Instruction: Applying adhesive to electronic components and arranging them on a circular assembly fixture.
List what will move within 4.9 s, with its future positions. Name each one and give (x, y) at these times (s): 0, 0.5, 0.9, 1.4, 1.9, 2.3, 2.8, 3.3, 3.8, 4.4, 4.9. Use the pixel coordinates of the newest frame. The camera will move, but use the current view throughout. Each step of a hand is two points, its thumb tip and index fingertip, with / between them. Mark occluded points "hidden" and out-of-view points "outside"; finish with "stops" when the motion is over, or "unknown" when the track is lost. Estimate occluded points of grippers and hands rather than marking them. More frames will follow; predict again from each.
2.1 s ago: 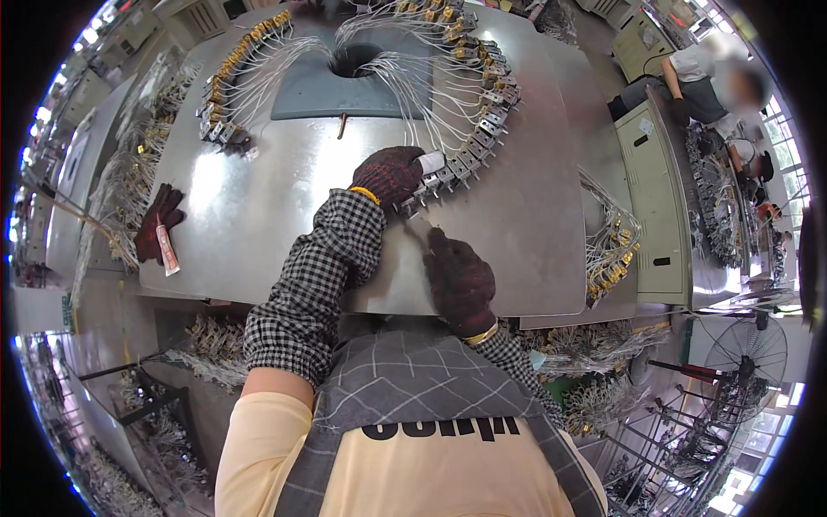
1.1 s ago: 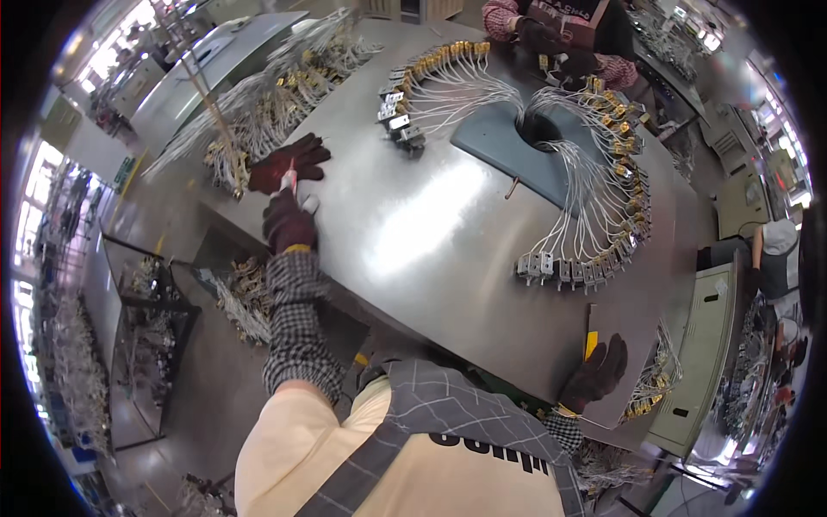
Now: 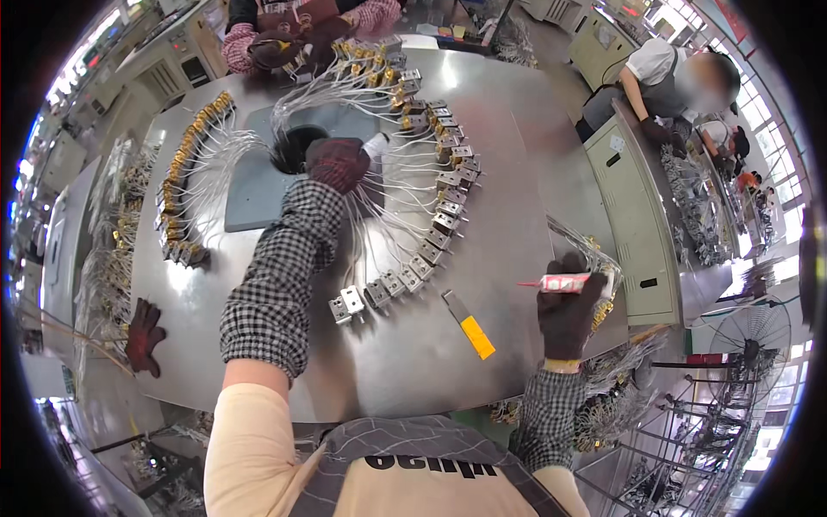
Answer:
red and white adhesive tube: (561, 283) (493, 134) (484, 142) (477, 144) (478, 145) (469, 156) (468, 168) (471, 182) (462, 189) (444, 196) (448, 217)
bundle of wired metal components: (413, 246) (377, 269) (368, 276) stops
left hand: (363, 152)/(352, 156) (335, 177)/(327, 163) (202, 297)/(196, 285) (173, 320)/(175, 304) (175, 317)/(178, 304) (175, 321)/(180, 306) (176, 319)/(184, 304) (178, 316)/(183, 302) stops
right hand: (602, 272)/(572, 253) (519, 122)/(486, 122) (498, 122)/(477, 129) (496, 121)/(486, 124) (499, 128)/(489, 127) (490, 133)/(482, 133) (497, 145)/(485, 143) (506, 158)/(477, 160) (497, 165)/(473, 163) (470, 174)/(457, 171) (472, 193)/(460, 188)

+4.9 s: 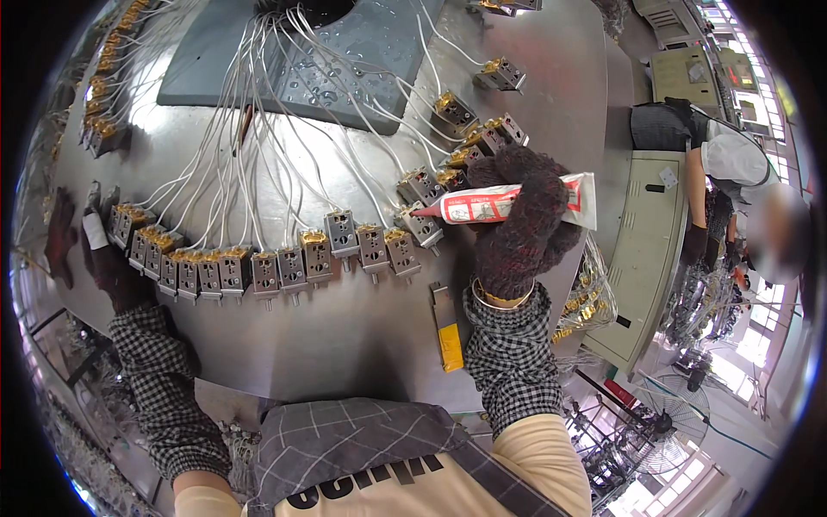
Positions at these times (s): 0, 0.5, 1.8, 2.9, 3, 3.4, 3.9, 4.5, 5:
red and white adhesive tube: (501, 203) (491, 227) (549, 148) (528, 205) (527, 205) (514, 217) (497, 229) (472, 235) (467, 236)
bundle of wired metal components: (336, 233) (337, 230) (392, 222) (399, 221) (398, 221) (399, 222) (400, 224) (397, 220) (403, 214)
left hand: (88, 216)/(100, 189) (91, 213)/(104, 188) (183, 295)/(177, 232) (186, 294)/(182, 235) (186, 295)/(181, 233) (193, 295)/(182, 232) (193, 293)/(182, 230) (199, 290)/(181, 229) (226, 292)/(200, 227)
right hand: (550, 184)/(527, 156) (559, 226)/(513, 182) (569, 120)/(553, 100) (599, 206)/(559, 159) (585, 197)/(549, 157) (573, 211)/(544, 175) (551, 217)/(515, 176) (512, 228)/(499, 190) (544, 217)/(501, 189)

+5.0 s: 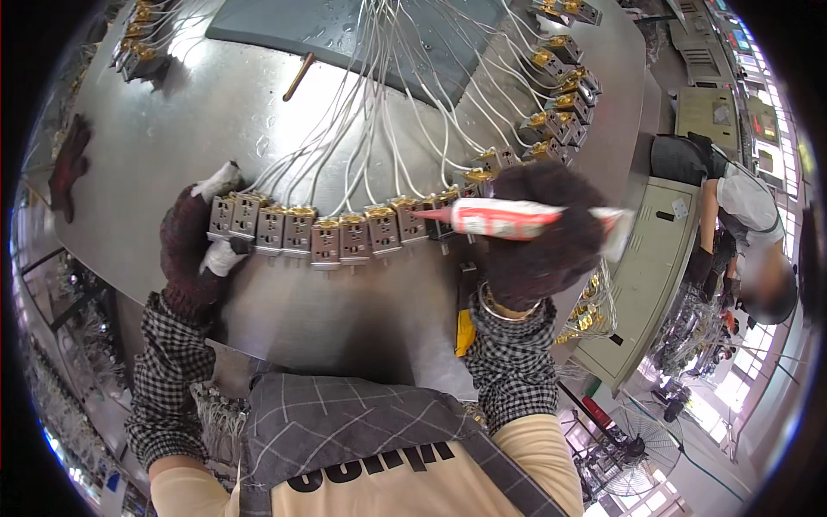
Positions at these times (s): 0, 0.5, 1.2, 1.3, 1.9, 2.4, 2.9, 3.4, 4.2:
red and white adhesive tube: (523, 220) (562, 231) (554, 239) (543, 235) (520, 238) (509, 233) (490, 237) (492, 236) (424, 231)
bundle of wired metal components: (439, 194) (480, 188) (481, 191) (479, 190) (487, 181) (493, 165) (491, 160) (493, 159) (494, 139)
left hand: (253, 239)/(233, 166) (328, 280)/(317, 186) (331, 275)/(320, 187) (335, 280)/(323, 188) (341, 275)/(327, 186) (343, 272)/(333, 190) (342, 270)/(330, 183) (350, 272)/(337, 189) (349, 267)/(340, 188)
right hand: (596, 215)/(561, 183) (619, 228)/(576, 187) (608, 235)/(590, 191) (593, 229)/(575, 182) (581, 245)/(555, 198) (551, 234)/(535, 195) (534, 242)/(522, 189) (568, 242)/(518, 187) (431, 248)/(468, 177)

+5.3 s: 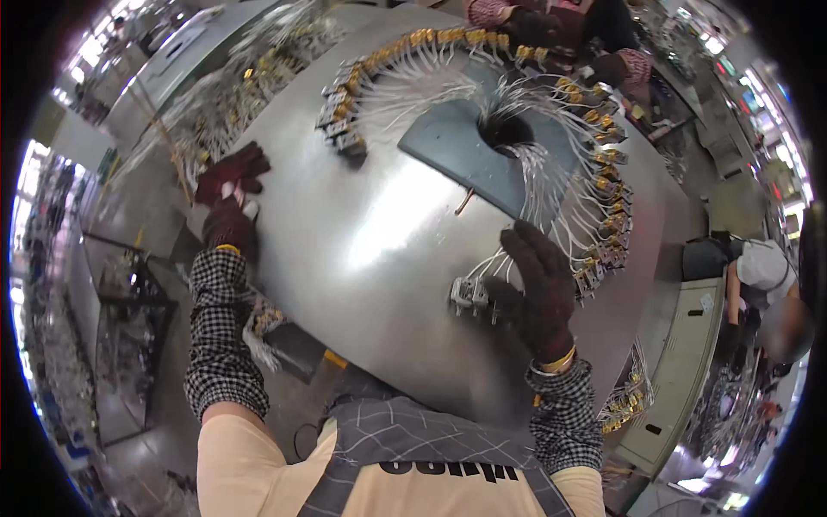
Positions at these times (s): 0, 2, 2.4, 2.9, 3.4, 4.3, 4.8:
red and white adhesive tube: (236, 194) hidden hidden hidden (234, 221) stops
flat metal tool with yellow handle: (548, 382) (548, 382) (548, 382) (548, 382) (531, 382) (560, 337) (540, 329)
bundle of wired metal components: (556, 246) (593, 453) (612, 477) (576, 486) stops
bundle of wired metal components: (388, 78) (423, 71) (404, 88) (361, 149) (439, 255) (448, 261) (429, 247)
left hand: (250, 203)/(231, 181) (462, 106)/(475, 76) (450, 100)/(450, 81) (403, 86)/(409, 74) (510, 143)/(488, 110) (554, 282)/(534, 258) (555, 262)/(534, 248)
right hand: (486, 284)/(512, 234) (711, 448)/(727, 441) (680, 455)/(692, 449) (615, 376)/(641, 367) (515, 383)/(530, 384) (542, 334)/(563, 320) (533, 332)/(544, 317)

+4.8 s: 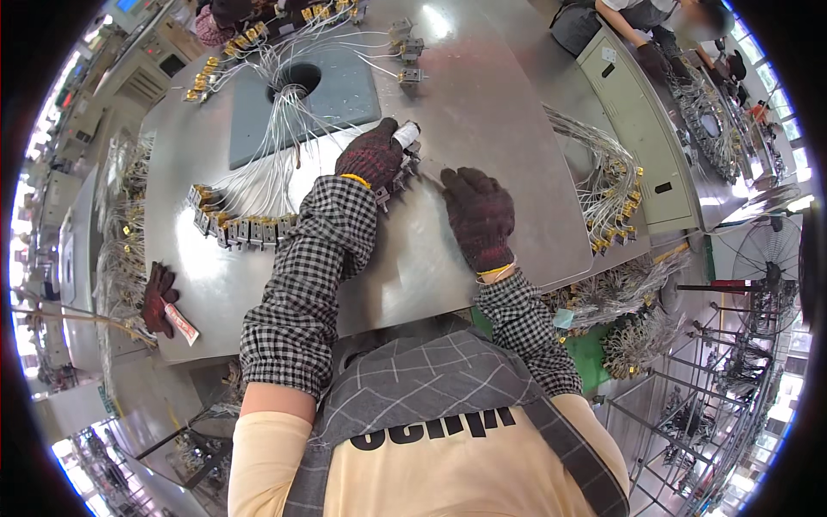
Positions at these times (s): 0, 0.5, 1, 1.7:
flat metal tool with yellow handle: (435, 184) (433, 185) (429, 202) (463, 169)
bundle of wired metal components: (274, 207) (275, 207) (272, 206) (295, 198)
left hand: (411, 129)/(394, 137) (412, 131)/(395, 137) (408, 147)/(382, 135) (419, 139)/(401, 140)
right hand: (449, 194)/(446, 174) (444, 207)/(444, 193) (442, 219)/(444, 201) (471, 187)/(475, 170)

